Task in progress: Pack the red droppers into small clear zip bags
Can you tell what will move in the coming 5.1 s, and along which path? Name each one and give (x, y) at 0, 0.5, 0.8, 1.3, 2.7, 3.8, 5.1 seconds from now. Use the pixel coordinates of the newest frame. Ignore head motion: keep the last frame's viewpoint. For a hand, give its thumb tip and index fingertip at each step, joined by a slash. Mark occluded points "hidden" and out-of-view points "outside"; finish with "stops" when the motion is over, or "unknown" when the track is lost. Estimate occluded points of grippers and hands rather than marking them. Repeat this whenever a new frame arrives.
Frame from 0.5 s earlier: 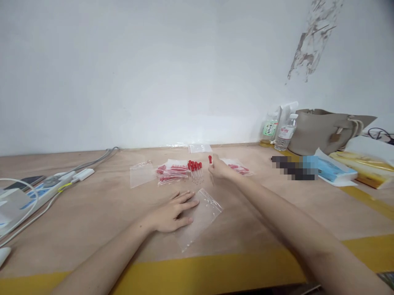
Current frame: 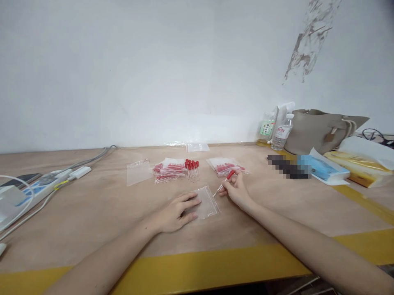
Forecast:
red-bulb dropper: (225, 182) (215, 189) (212, 197) (209, 202) (209, 203) hidden hidden
red-bulb dropper: hidden hidden hidden hidden (235, 175) (211, 199) hidden
left hand: (196, 216)/(202, 201) (197, 213)/(203, 190) (197, 211)/(203, 190) (194, 212)/(202, 199) (194, 214)/(202, 203) (195, 213)/(202, 194) (194, 212)/(203, 200)
right hand: (222, 181)/(231, 170) (218, 189)/(222, 185) (216, 198)/(217, 193) (218, 196)/(214, 198) (231, 176)/(238, 165) (219, 197)/(213, 193) unknown

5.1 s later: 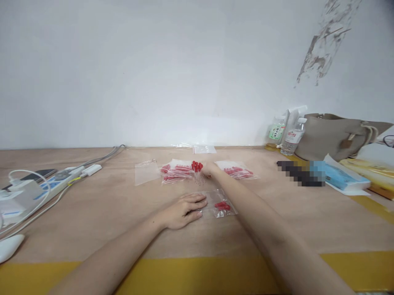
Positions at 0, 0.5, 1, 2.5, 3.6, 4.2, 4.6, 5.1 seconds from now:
red-bulb dropper: hidden (206, 169) (240, 184) (219, 200) (215, 197) (213, 198) stops
red-bulb dropper: hidden hidden hidden hidden hidden hidden (206, 170) (218, 164)
left hand: (202, 214)/(210, 203) (202, 216)/(210, 203) (202, 216)/(210, 201) (203, 215)/(209, 194) (202, 215)/(209, 195) (201, 218)/(209, 201) stops

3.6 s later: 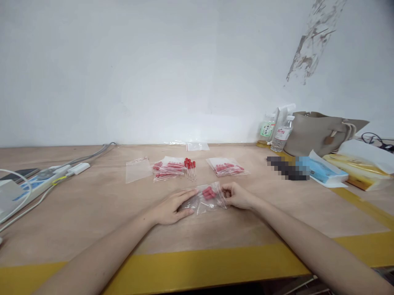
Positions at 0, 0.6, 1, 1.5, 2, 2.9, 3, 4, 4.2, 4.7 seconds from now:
red-bulb dropper: hidden hidden (198, 167) (210, 161) (230, 180) (220, 190) (220, 191) (209, 194) hidden hidden
left hand: (193, 211)/(200, 191) (191, 214)/(200, 198) (192, 208)/(200, 198) (191, 209)/(199, 198) (192, 208)/(200, 197) (191, 207)/(199, 191) (191, 207)/(199, 191) (192, 208)/(200, 192) (192, 209)/(201, 200) (191, 209)/(199, 203)
right hand: (218, 203)/(216, 198) (228, 174)/(225, 174) (197, 168)/(198, 169) (210, 165)/(209, 159) (227, 179)/(236, 170) (223, 192)/(222, 189) (223, 193)/(221, 191) (218, 188)/(214, 185) (217, 176)/(214, 175) unknown

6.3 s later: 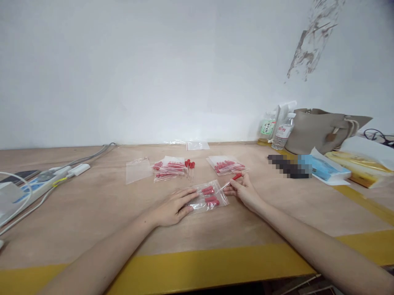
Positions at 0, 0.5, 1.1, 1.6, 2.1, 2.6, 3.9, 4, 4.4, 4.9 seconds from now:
small clear zip bag: (207, 196) (207, 197) (207, 197) (207, 199) (226, 156) (226, 163) stops
small clear zip bag: (139, 170) (139, 170) (139, 170) (139, 170) (136, 169) (137, 167) (205, 212) (205, 210) (205, 205) (202, 200)
red-bulb dropper: (231, 181) (221, 191) hidden hidden hidden hidden hidden hidden hidden hidden
red-bulb dropper: hidden hidden hidden hidden hidden hidden (232, 180) (233, 184) (224, 189) (215, 194)
right hand: (228, 179)/(236, 174) (220, 194)/(216, 192) (216, 194)/(214, 195) (213, 193)/(216, 194) (239, 152)/(238, 151) (224, 178)/(234, 188) (229, 182)/(240, 164) (229, 187)/(239, 170) (223, 186)/(230, 180) (219, 195)/(220, 192)

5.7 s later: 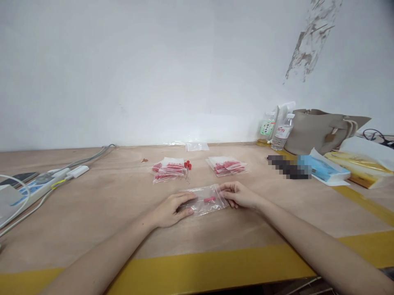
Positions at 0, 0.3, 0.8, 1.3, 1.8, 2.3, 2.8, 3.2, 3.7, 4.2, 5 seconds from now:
red-bulb dropper: hidden hidden (190, 168) (211, 169) (232, 178) (232, 181) (230, 182) (220, 191) (213, 193) (203, 198) hidden
red-bulb dropper: hidden hidden hidden (206, 172) (206, 172) (206, 172) (206, 172) (206, 172) (206, 172) (206, 172) (215, 163)
right hand: (219, 194)/(215, 193) (212, 180)/(210, 181) (187, 168)/(189, 169) (204, 169)/(207, 165) (233, 171)/(236, 170) (232, 173)/(235, 173) (227, 176)/(232, 175) (225, 193)/(221, 189) (214, 196)/(217, 192) (218, 185)/(216, 186) (214, 162)/(217, 150)

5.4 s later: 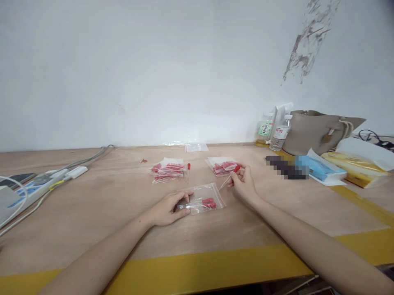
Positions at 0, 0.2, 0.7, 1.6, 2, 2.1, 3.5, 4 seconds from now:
red-bulb dropper: (231, 177) (232, 177) (214, 192) (203, 194) hidden hidden hidden hidden
red-bulb dropper: (189, 170) (189, 170) (189, 170) (189, 170) hidden hidden (226, 179) (218, 184)
left hand: (189, 211)/(188, 205) (190, 211)/(188, 205) (190, 211)/(194, 193) (190, 212)/(194, 202) (189, 212)/(197, 201) (189, 211)/(198, 200) (190, 211)/(199, 197) (190, 211)/(197, 194)
right hand: (231, 172)/(237, 165) (231, 174)/(236, 168) (217, 195)/(218, 191) (200, 174)/(200, 173) unknown

